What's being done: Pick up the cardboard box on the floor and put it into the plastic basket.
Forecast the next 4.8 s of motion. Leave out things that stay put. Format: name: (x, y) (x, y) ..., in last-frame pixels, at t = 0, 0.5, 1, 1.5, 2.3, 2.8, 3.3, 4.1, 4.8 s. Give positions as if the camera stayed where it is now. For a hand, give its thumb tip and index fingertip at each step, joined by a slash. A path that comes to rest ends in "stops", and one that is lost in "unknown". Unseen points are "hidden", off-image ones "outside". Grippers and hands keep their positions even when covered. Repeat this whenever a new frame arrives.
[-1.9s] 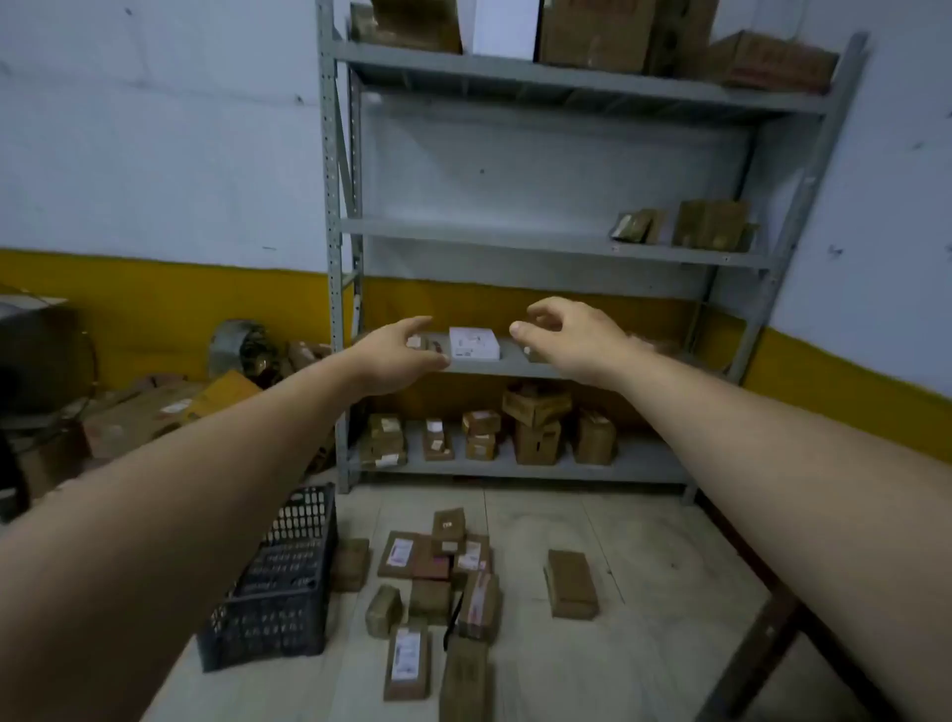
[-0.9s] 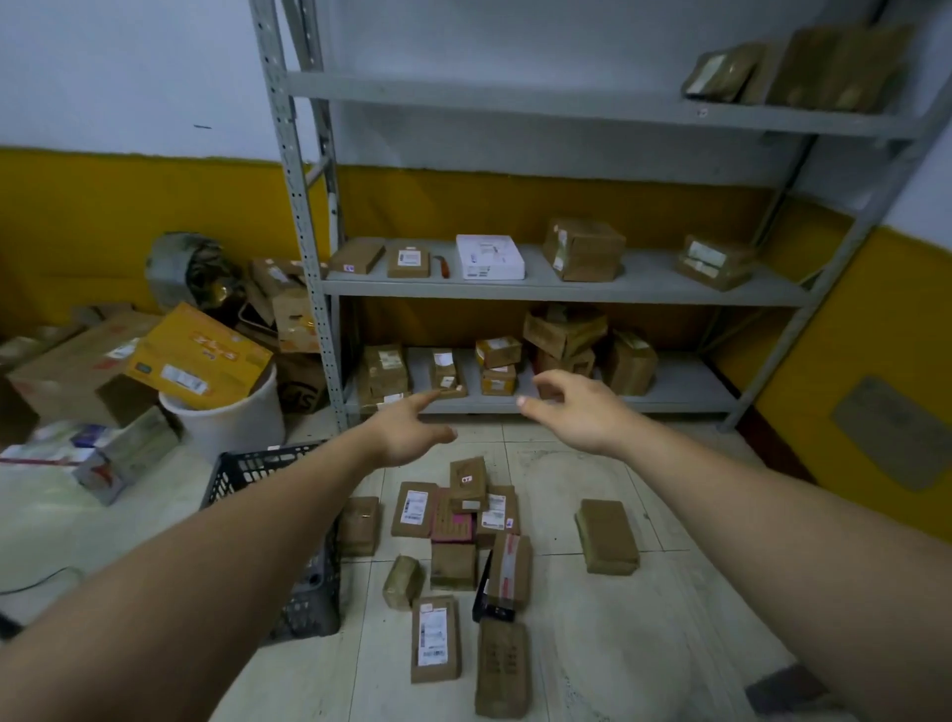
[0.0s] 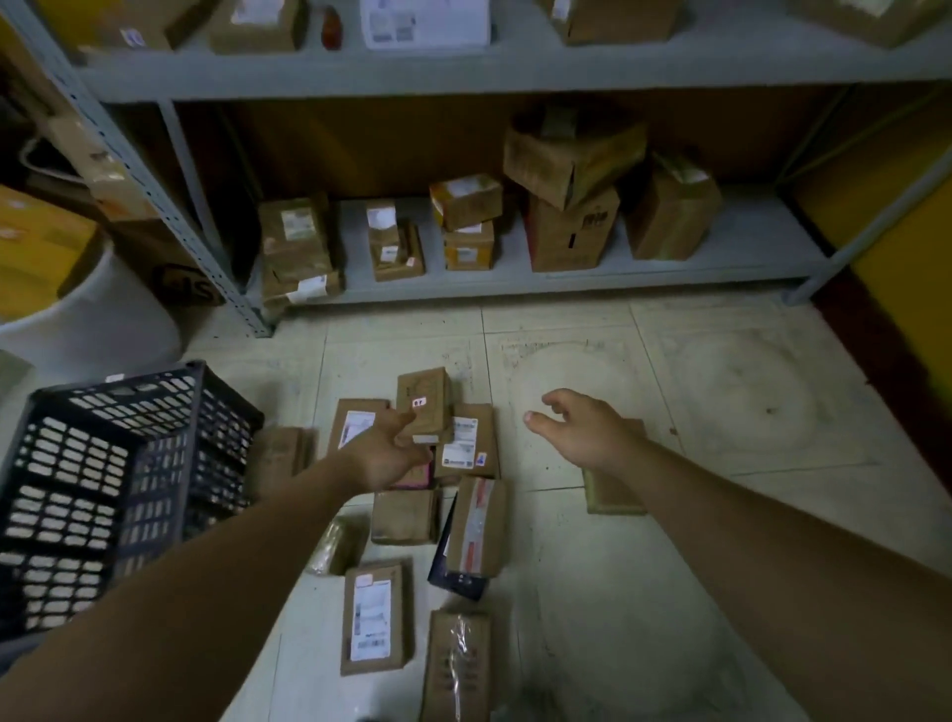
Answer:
cardboard box with red and white tape: (476, 525) (476, 525) (476, 519) (459, 440) hidden hidden outside (93, 452) (151, 472)
left hand: (428, 448)/(439, 422) (462, 503)/(465, 485) (472, 529)/(467, 511) (443, 455)/(437, 434) unknown
right hand: (523, 411)/(541, 395) (488, 481)/(505, 467) (483, 508)/(482, 502) (475, 424)/(490, 411) unknown

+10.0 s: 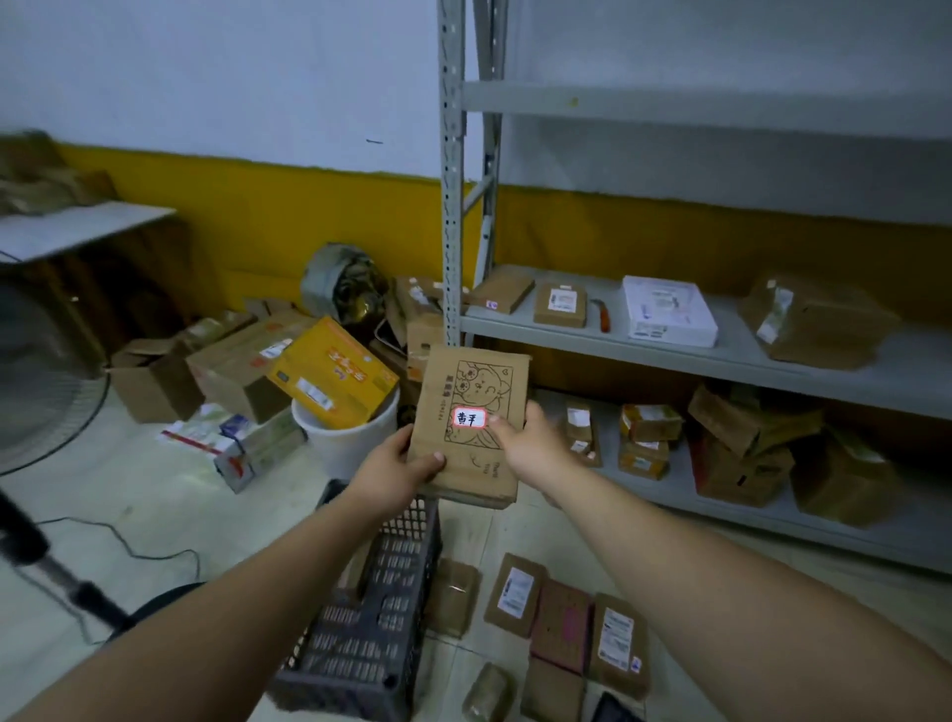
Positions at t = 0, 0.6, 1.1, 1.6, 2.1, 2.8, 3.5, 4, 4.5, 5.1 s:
cardboard box with cartoon drawing and small sticker: (472, 424) (336, 444) (352, 492) (371, 526) (388, 539) (394, 542) (395, 549) stops
left hand: (441, 452)/(436, 427) (303, 459)/(312, 443) (333, 494)/(323, 487) (347, 533)/(347, 522) (363, 547)/(361, 537) (370, 552)/(367, 544) (373, 556)/(367, 540) (346, 521)/(343, 501) (350, 491)/(359, 461) (616, 568)/(603, 510)
right hand: (489, 409)/(500, 402) (349, 441)/(371, 437) (379, 484)/(399, 484) (388, 527)/(406, 520) (401, 548)/(425, 529) (403, 554)/(422, 528) (402, 563)/(421, 539) (370, 512)/(382, 511) (426, 483)/(468, 474) (733, 612)/(779, 593)

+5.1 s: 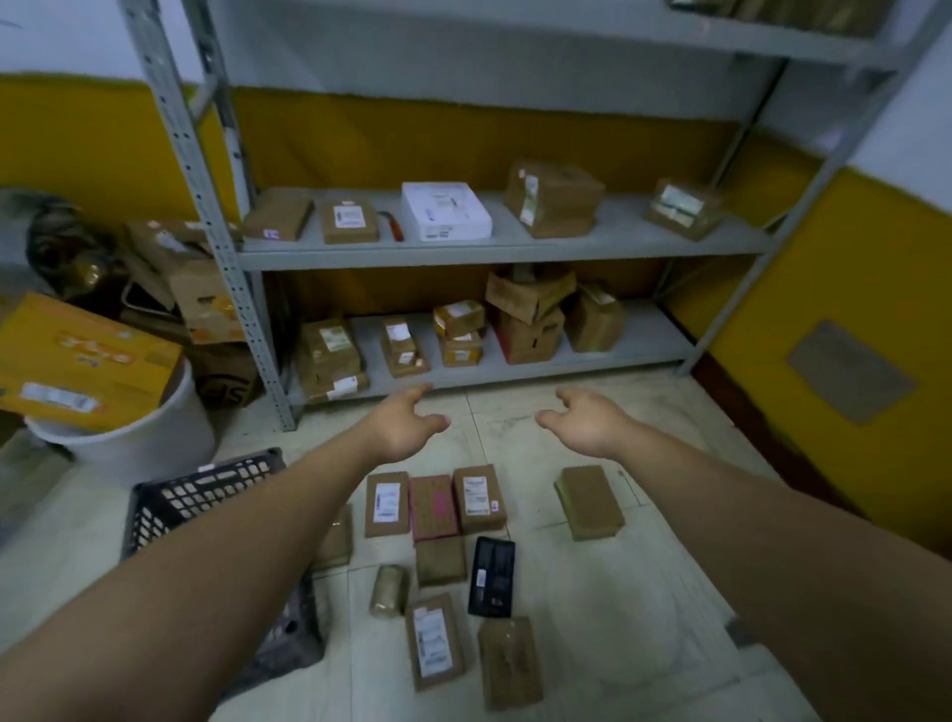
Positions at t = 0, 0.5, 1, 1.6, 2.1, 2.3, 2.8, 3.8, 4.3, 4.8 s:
square cardboard box with printed Chinese characters: (510, 662) (510, 662) (510, 662) (511, 602) (446, 523) (351, 499) (56, 440) (139, 460) (210, 561) (244, 570)
left hand: (450, 413)/(430, 377) (494, 543)/(480, 517) (494, 649)/(470, 627) (503, 602)/(498, 597) (432, 520)/(423, 516) (333, 497)/(329, 492) outside (92, 484)/(86, 478) (185, 582)/(181, 577) (224, 590)/(225, 586)
right hand: (534, 408)/(559, 387) (552, 521)/(568, 506) (518, 619)/(531, 612) (519, 574)/(520, 582) (467, 472)/(471, 477) (373, 437)/(379, 444) (124, 363)/(170, 327) (174, 430)/(198, 419) (222, 543)/(251, 511) (256, 568)/(274, 532)

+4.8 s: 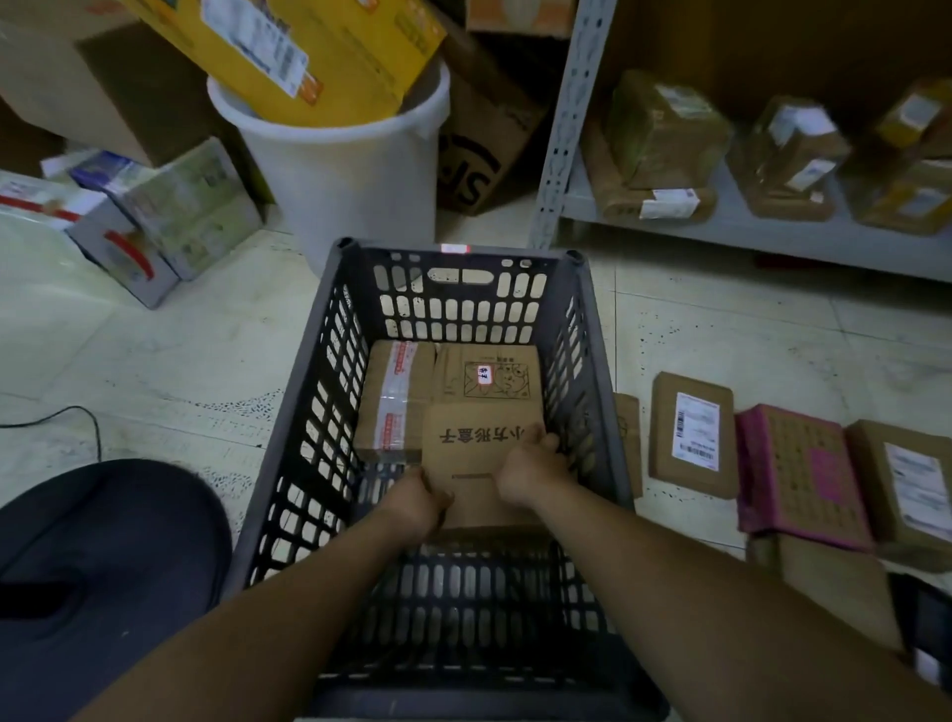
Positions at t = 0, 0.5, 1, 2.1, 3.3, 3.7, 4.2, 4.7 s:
left hand: (449, 489)/(445, 478) (455, 480)/(449, 462) (441, 402)/(415, 351) unknown
right hand: (509, 471)/(545, 415) (516, 482)/(536, 428) (503, 390)/(536, 383) unknown

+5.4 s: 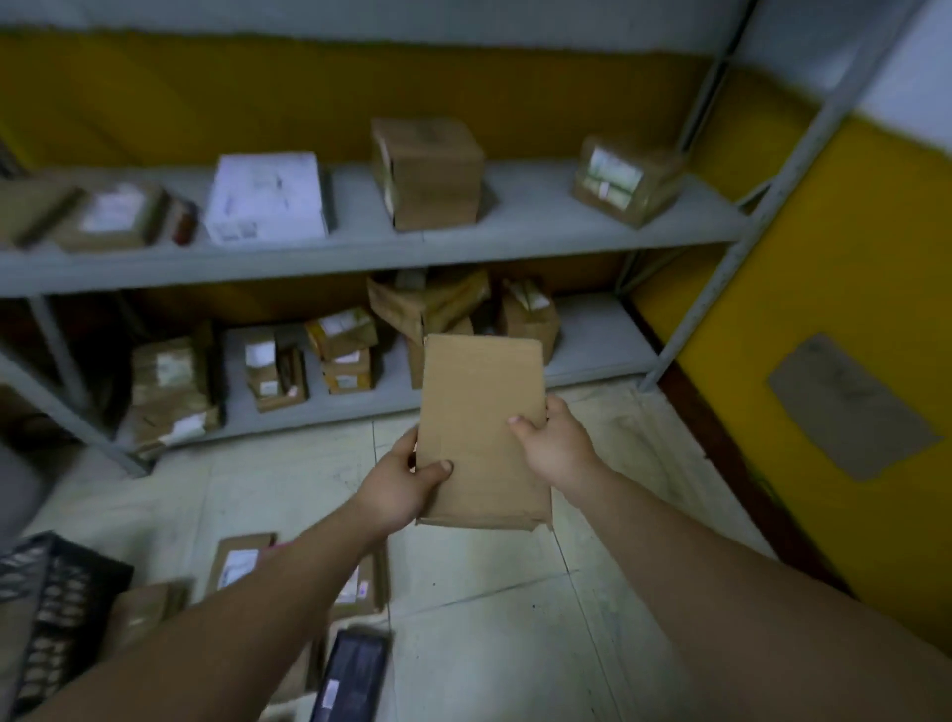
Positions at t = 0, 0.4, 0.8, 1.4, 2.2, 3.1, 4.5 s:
plain cardboard box with taped sides: (482, 432) (404, 429) outside outside outside outside outside
left hand: (448, 459)/(434, 423) (308, 507)/(287, 416) unknown
right hand: (511, 412)/(529, 403) (456, 406)/(492, 379) outside unknown

